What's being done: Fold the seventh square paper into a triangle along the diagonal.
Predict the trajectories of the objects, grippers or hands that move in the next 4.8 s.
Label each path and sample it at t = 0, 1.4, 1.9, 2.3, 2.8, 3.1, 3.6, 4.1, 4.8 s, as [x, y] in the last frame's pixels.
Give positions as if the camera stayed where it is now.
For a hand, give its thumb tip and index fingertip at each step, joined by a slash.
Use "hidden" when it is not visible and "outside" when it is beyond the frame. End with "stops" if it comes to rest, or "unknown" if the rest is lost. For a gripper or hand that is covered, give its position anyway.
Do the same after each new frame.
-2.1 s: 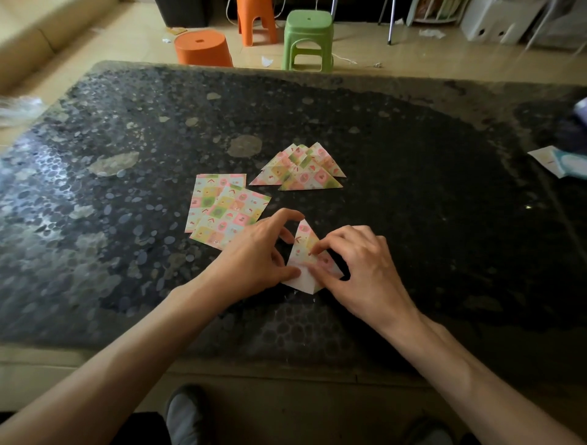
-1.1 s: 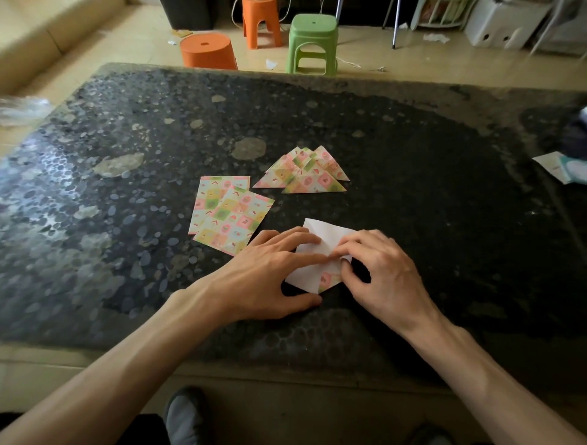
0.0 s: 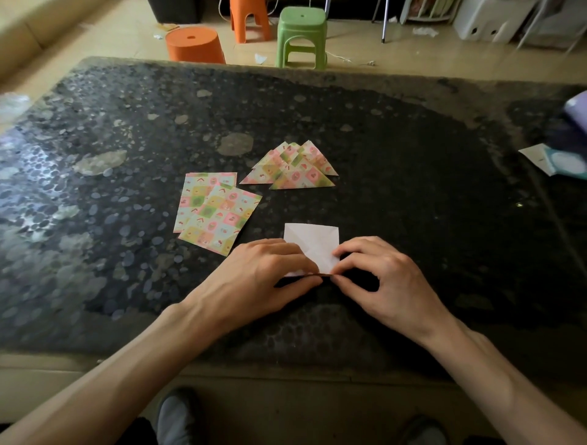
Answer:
left hand: [319, 275]/[319, 271] [302, 256]/[271, 267] [302, 264]/[285, 249] [297, 265]/[303, 258] [297, 265]/[303, 258] [289, 264]/[302, 255] [291, 266]/[305, 256] [291, 267]/[305, 256] [306, 267]/[301, 258]
right hand: [335, 279]/[335, 275] [324, 262]/[335, 270] [323, 262]/[334, 270] [321, 264]/[320, 256] [308, 268]/[318, 257] [302, 269]/[317, 256] [290, 267]/[318, 255] [288, 267]/[317, 253] [294, 267]/[317, 253]

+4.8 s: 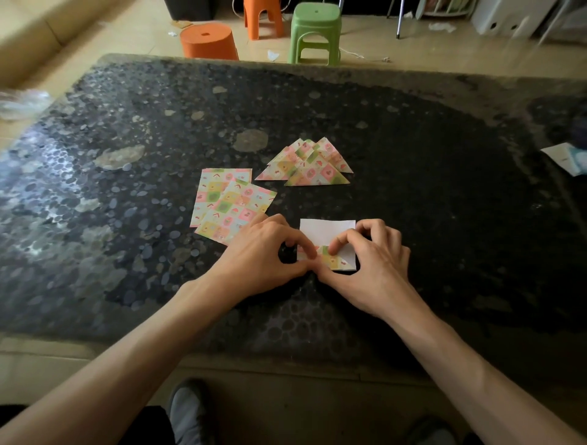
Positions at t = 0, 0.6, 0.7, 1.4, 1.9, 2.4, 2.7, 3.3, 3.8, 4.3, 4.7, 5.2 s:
patterned origami paper: [326, 247] [326, 247] [326, 246] [327, 248] [328, 248] [330, 249] [331, 249] [338, 249] stops
left hand: [321, 264]/[316, 254] [326, 266]/[316, 253] [328, 264]/[316, 252] [333, 263]/[315, 252] [320, 263]/[317, 253] [302, 258]/[317, 253] [302, 253]/[318, 253] [324, 261]/[325, 254] [324, 257]/[311, 258] [318, 250]/[301, 252] stops
right hand: [309, 264]/[331, 251] [324, 266]/[334, 253] [324, 267]/[333, 254] [343, 270]/[334, 251] [352, 271]/[336, 242] [363, 244]/[348, 231] [356, 254]/[348, 241] [342, 267]/[336, 249] [343, 251]/[348, 257] [342, 251]/[351, 252] [344, 248]/[351, 234] [344, 247]/[340, 234]

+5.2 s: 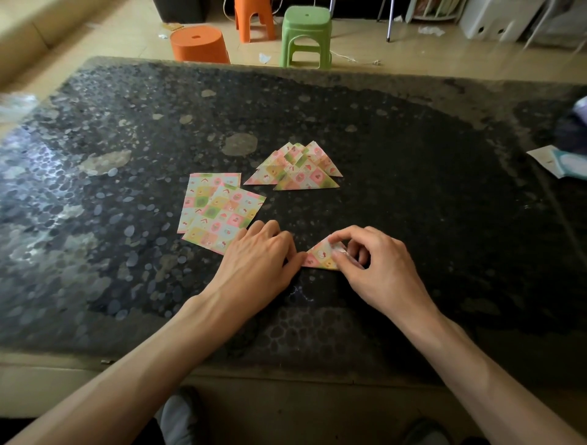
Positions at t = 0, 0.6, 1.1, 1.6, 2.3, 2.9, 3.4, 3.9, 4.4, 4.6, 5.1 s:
left hand: [306, 253]/[290, 255] [306, 252]/[290, 256] [307, 254]/[290, 256] [298, 257]/[308, 258] [302, 260]/[307, 256] [302, 260]/[301, 253] [299, 262]/[291, 248] [299, 262]/[306, 254] [308, 261]/[303, 255] [311, 261]/[311, 252] [312, 260]/[316, 256]
right hand: [333, 252]/[329, 238] [333, 255]/[328, 239] [330, 257]/[328, 242] [320, 256]/[328, 245] [302, 260]/[330, 250] [300, 261]/[328, 248] [298, 265]/[329, 248] [300, 264]/[329, 246] [305, 264]/[329, 246] [305, 263]/[330, 246] [313, 265]/[330, 241]

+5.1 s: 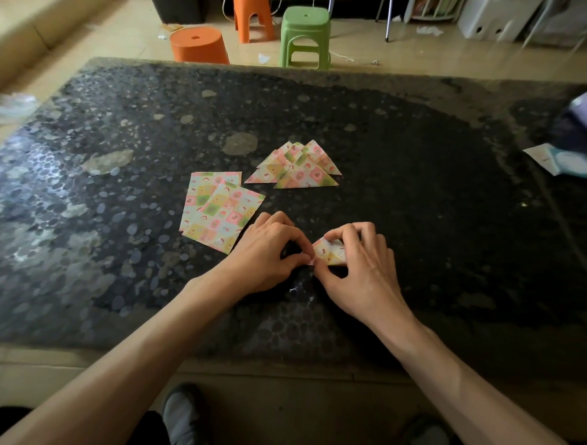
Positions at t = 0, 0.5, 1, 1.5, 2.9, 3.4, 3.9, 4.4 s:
left hand: [312, 257]/[316, 252] [318, 258]/[322, 252] [319, 255]/[322, 253] [324, 257]/[320, 251] [330, 259]/[340, 259] [341, 264]/[340, 258] [346, 263]/[337, 256] [338, 270]/[339, 251]
right hand: [313, 262]/[329, 238] [321, 258]/[335, 245] [326, 262]/[333, 240] [329, 261]/[333, 240] [348, 262]/[363, 229] [348, 261]/[370, 217] [356, 262]/[374, 212] [366, 263]/[370, 215]

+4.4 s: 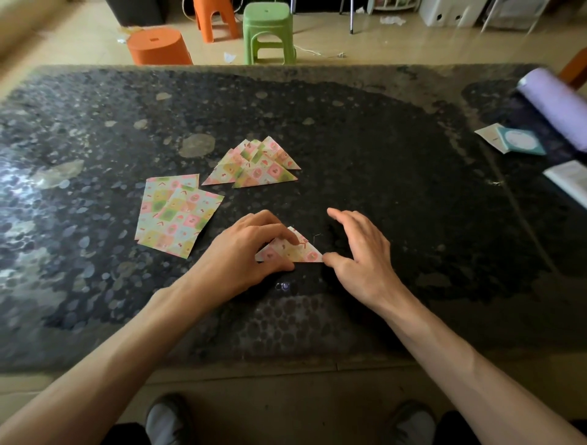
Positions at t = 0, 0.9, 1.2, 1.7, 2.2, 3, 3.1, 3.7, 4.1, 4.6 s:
patterned origami paper: [291, 250] [295, 242] [295, 248] [306, 247] [291, 239] [299, 206] [297, 206] [267, 220] [227, 209] [231, 165]
left hand: [296, 264]/[298, 244] [269, 223]/[273, 220] [277, 233]/[278, 233] [284, 230]/[286, 228] [274, 221]/[279, 221] [282, 222]/[281, 217] [285, 227]/[283, 219] [257, 209]/[256, 214] [207, 204]/[214, 209] [164, 207]/[161, 185]
right hand: [327, 254]/[328, 206] [311, 226]/[307, 225] [289, 240]/[287, 227] [311, 235]/[306, 231] [314, 233]/[304, 225] [301, 225]/[300, 223] [301, 224]/[300, 224] [273, 227]/[278, 224] [257, 225]/[255, 222] [257, 175]/[256, 178]

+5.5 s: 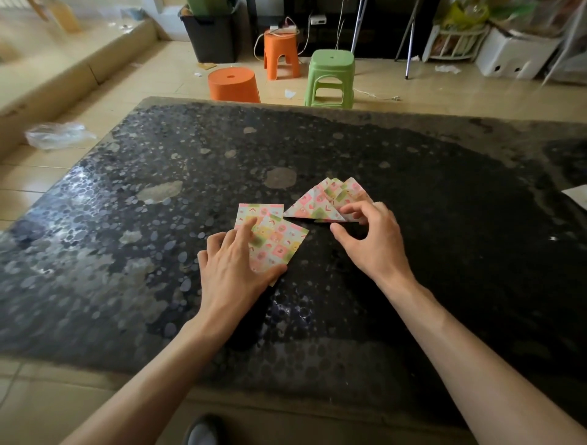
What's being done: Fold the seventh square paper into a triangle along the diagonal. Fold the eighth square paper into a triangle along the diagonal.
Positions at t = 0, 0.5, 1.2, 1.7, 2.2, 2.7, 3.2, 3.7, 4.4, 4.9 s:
patterned origami paper: [271, 247] [302, 258] [366, 253] [375, 313] [339, 317] [331, 317] [329, 316] [329, 317] [324, 312] [325, 312]
left hand: [287, 263]/[255, 214] [302, 275]/[278, 217] [321, 288]/[310, 213] [333, 337]/[343, 333] [324, 347]/[335, 332] [325, 334]/[335, 323] [341, 334]/[341, 331] [339, 332]/[335, 331] [329, 310]/[309, 317] [326, 314]/[304, 316]
right hand: [333, 224]/[342, 212] [323, 242]/[339, 224] [381, 267]/[384, 257] [368, 347]/[366, 339] [371, 354]/[366, 344] [377, 339]/[370, 327] [368, 330]/[367, 327] [367, 335]/[365, 330] [357, 311]/[362, 313] [355, 313]/[363, 314]

